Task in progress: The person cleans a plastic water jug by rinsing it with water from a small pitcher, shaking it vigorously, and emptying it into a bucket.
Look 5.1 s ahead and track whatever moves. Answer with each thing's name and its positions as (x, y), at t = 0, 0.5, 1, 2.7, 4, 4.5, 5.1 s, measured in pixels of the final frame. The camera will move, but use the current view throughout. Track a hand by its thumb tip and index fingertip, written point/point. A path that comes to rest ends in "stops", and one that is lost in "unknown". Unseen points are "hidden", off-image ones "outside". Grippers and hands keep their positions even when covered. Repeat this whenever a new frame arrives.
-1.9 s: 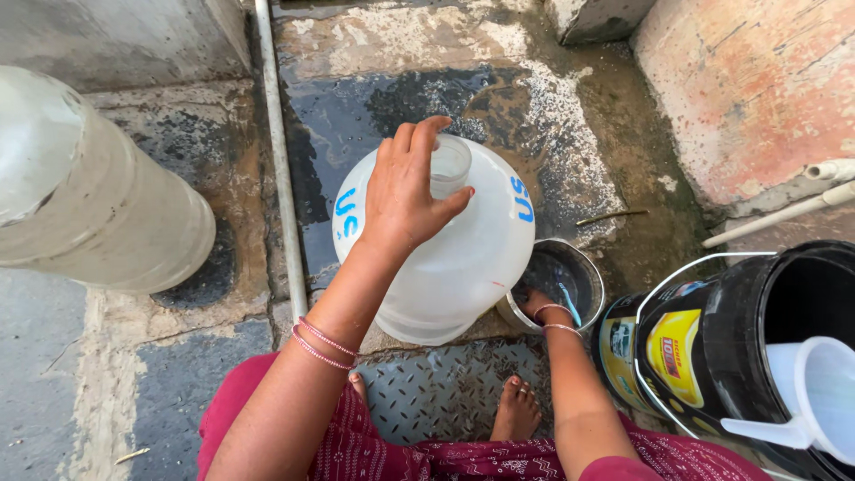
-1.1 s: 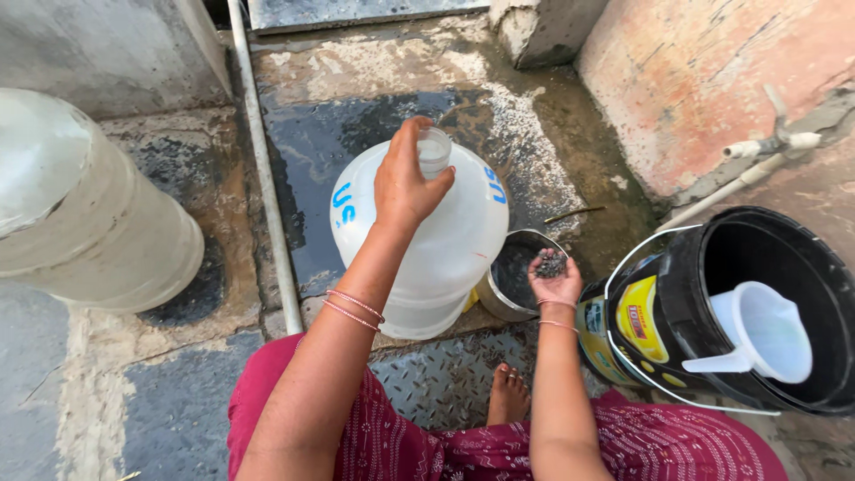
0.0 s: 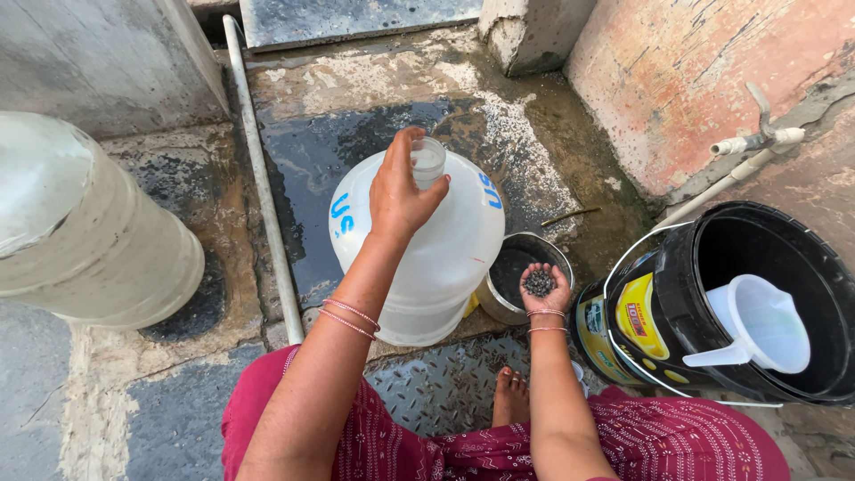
translucent water jug with blue US lettering: (419, 249) (422, 253) (419, 258) (415, 250) (420, 247) (419, 249) (426, 233)
purple and teal toothbrush: (542, 291) (542, 291) (542, 291) (542, 291) (503, 162) (450, 190) (467, 168)
handful of small dark pebbles: (538, 282) (563, 265) (558, 256) hidden hidden hidden hidden
left hand: (447, 180)/(421, 133) (451, 181)/(423, 145) (453, 186)/(427, 151) (398, 156)/(421, 140) (463, 226)/(455, 174) (464, 217)/(460, 173) (477, 192)/(465, 150)
right hand: (551, 263)/(548, 261) (582, 253)/(581, 248) (575, 245)/(575, 233) (529, 224)/(532, 224) (565, 113)/(564, 114) (456, 157)/(463, 171) (488, 114)/(489, 140)

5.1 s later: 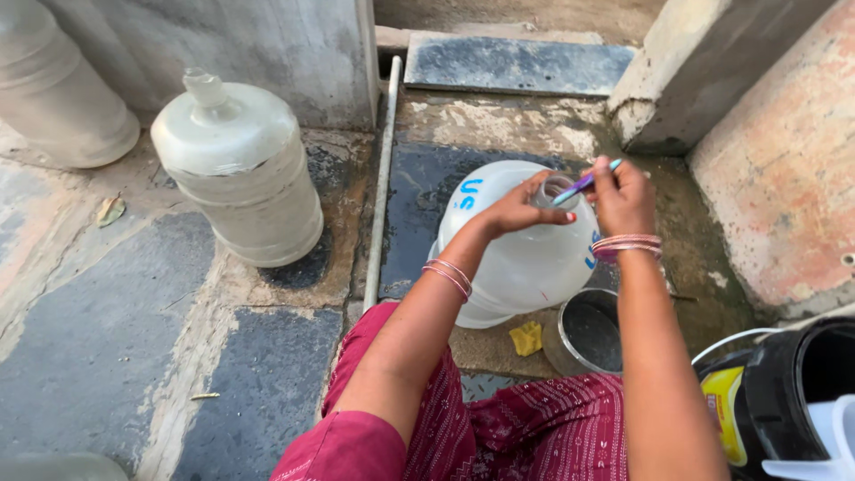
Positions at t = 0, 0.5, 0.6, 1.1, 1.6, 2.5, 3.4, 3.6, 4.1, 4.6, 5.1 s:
purple and teal toothbrush: (569, 194) (559, 197) (583, 178) (564, 188) (579, 184) (605, 179) (597, 200) (607, 199) (627, 191) (614, 186) (603, 183)
left hand: (571, 220)/(569, 186) (561, 222)/(569, 190) (561, 220)/(568, 193) (561, 219)/(569, 193) (569, 215)/(583, 191) (541, 222)/(555, 195) (560, 239)/(554, 184) (552, 245)/(558, 189) (536, 243)/(565, 201) (532, 238)/(562, 204) (533, 239)/(556, 200)
right hand: (599, 155)/(594, 179) (575, 158)/(573, 179) (609, 146)/(599, 165) (593, 159)/(586, 175) (601, 168)/(590, 184) (625, 150)/(611, 168) (615, 170)/(602, 183) (631, 171)/(616, 185) (673, 159)/(647, 178) (649, 155)/(631, 174) (624, 156)/(610, 179)

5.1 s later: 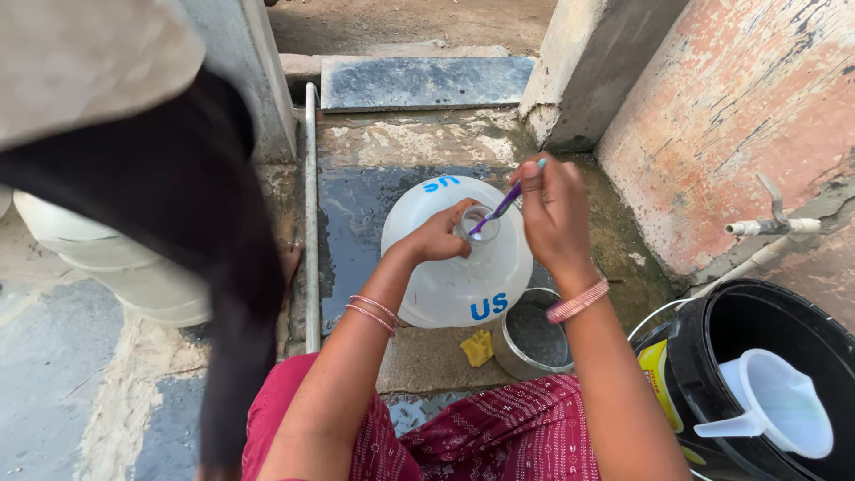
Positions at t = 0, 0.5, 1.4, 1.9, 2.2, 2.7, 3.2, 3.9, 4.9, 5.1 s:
translucent water jug with blue US lettering: (457, 254) (454, 254) (456, 253) (456, 247) (446, 253) (444, 253) (437, 253) (442, 249) stops
purple and teal toothbrush: (505, 204) (486, 214) (480, 234) (481, 220) (489, 220) (486, 220) (476, 225) (503, 209) (484, 218) (517, 195)
left hand: (463, 253)/(480, 211) (455, 248)/(481, 209) (458, 251)/(479, 200) (489, 245)/(473, 193) (478, 262)/(486, 208) (476, 264)/(480, 213) (496, 262)/(481, 205) (495, 256)/(484, 212) (488, 248)/(477, 212) (494, 248)/(482, 211)
right hand: (526, 170)/(519, 191) (490, 185)/(493, 200) (477, 193)/(480, 212) (482, 192)/(484, 206) (503, 179)/(497, 198) (501, 180)/(498, 201) (484, 187)/(484, 208) (524, 171)/(514, 193) (496, 179)/(491, 195) (552, 158)/(533, 180)

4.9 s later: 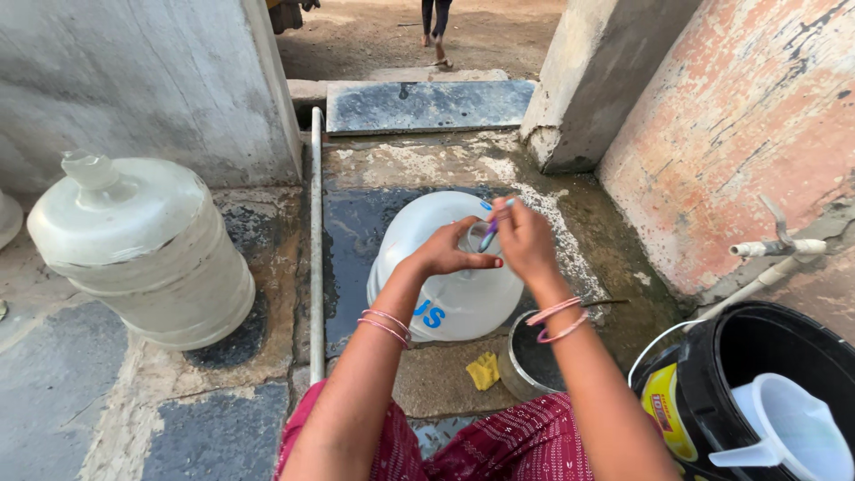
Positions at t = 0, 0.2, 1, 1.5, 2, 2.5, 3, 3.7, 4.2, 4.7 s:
purple and teal toothbrush: (488, 238) (520, 216) (497, 239) (510, 226) (491, 236) (510, 226) (513, 222) (479, 241) (491, 235) (502, 224)
left hand: (492, 267)/(480, 231) (498, 267)/(485, 230) (505, 267)/(489, 227) (504, 275)/(479, 215) (492, 275)/(483, 224) (496, 279)/(495, 234) (493, 272)/(490, 230) (491, 269)/(491, 217) (492, 271)/(490, 227) (489, 271)/(485, 229)
right hand: (498, 200)/(494, 215) (553, 180)/(535, 201) (514, 198)/(504, 220) (540, 190)/(521, 210) (512, 201)/(500, 220) (536, 184)/(521, 205) (541, 184)/(523, 206) (488, 207)/(486, 218) (499, 203)/(496, 214) (516, 196)/(510, 204)

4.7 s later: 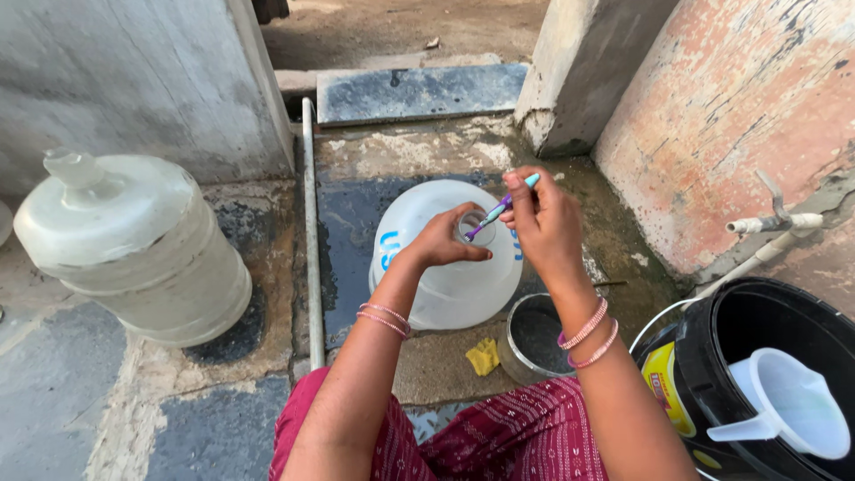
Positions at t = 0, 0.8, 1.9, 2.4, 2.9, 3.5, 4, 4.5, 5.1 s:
purple and teal toothbrush: (497, 211) (479, 235) (481, 224) (495, 213) (498, 214) (502, 213) (500, 212) (489, 221) (472, 231)
left hand: (486, 260)/(481, 217) (489, 262)/(479, 209) (487, 260)/(482, 218) (487, 262)/(480, 215) (486, 258)/(478, 215) (484, 260)/(476, 214) (484, 261)/(480, 220) (487, 265)/(481, 217) (482, 278)/(479, 235)
right hand: (510, 182)/(505, 191) (485, 199)/(482, 217) (499, 190)/(489, 203) (513, 180)/(502, 194) (520, 184)/(510, 198) (530, 177)/(517, 193) (523, 173)/(512, 193) (500, 180)/(495, 199) (467, 227)/(478, 239)

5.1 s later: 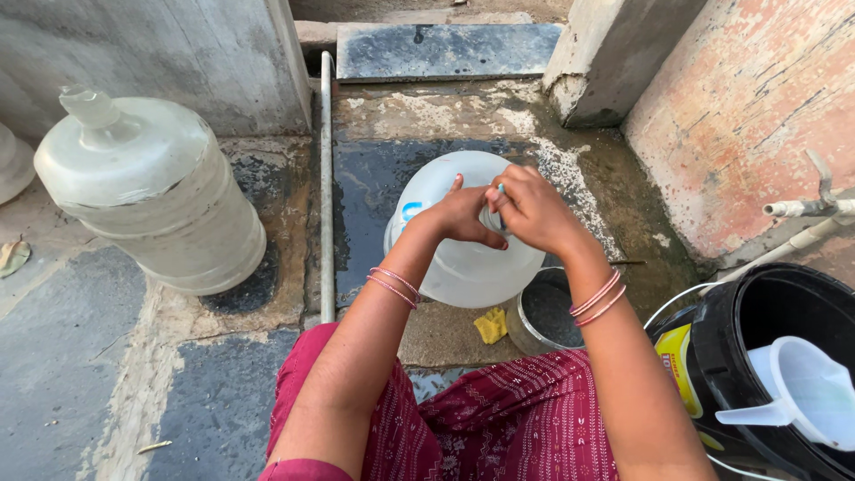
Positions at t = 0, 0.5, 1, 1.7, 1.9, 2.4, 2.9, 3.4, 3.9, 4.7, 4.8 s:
purple and teal toothbrush: (496, 200) (503, 201) (510, 214) (487, 197) (492, 200) (499, 201) (476, 207) (472, 209) (480, 198) (473, 216) (473, 217)
left hand: (501, 250)/(500, 207) (499, 241)/(501, 188) (470, 256)/(494, 199) (496, 212)/(468, 173) (490, 221)/(477, 175) (494, 238)/(496, 186) (476, 232)/(476, 178) (473, 238)/(479, 179) (478, 240)/(479, 184) (476, 246)/(480, 187) (476, 248)/(479, 188)
right hand: (491, 195)/(501, 209) (543, 172)/(522, 186) (533, 171)/(519, 195) (519, 168)/(500, 182) (524, 169)/(504, 185) (527, 158)/(509, 178) (493, 163)/(485, 183) (480, 171)/(477, 188) (496, 167)/(487, 183) (477, 181)/(477, 195) (478, 181)/(477, 196)

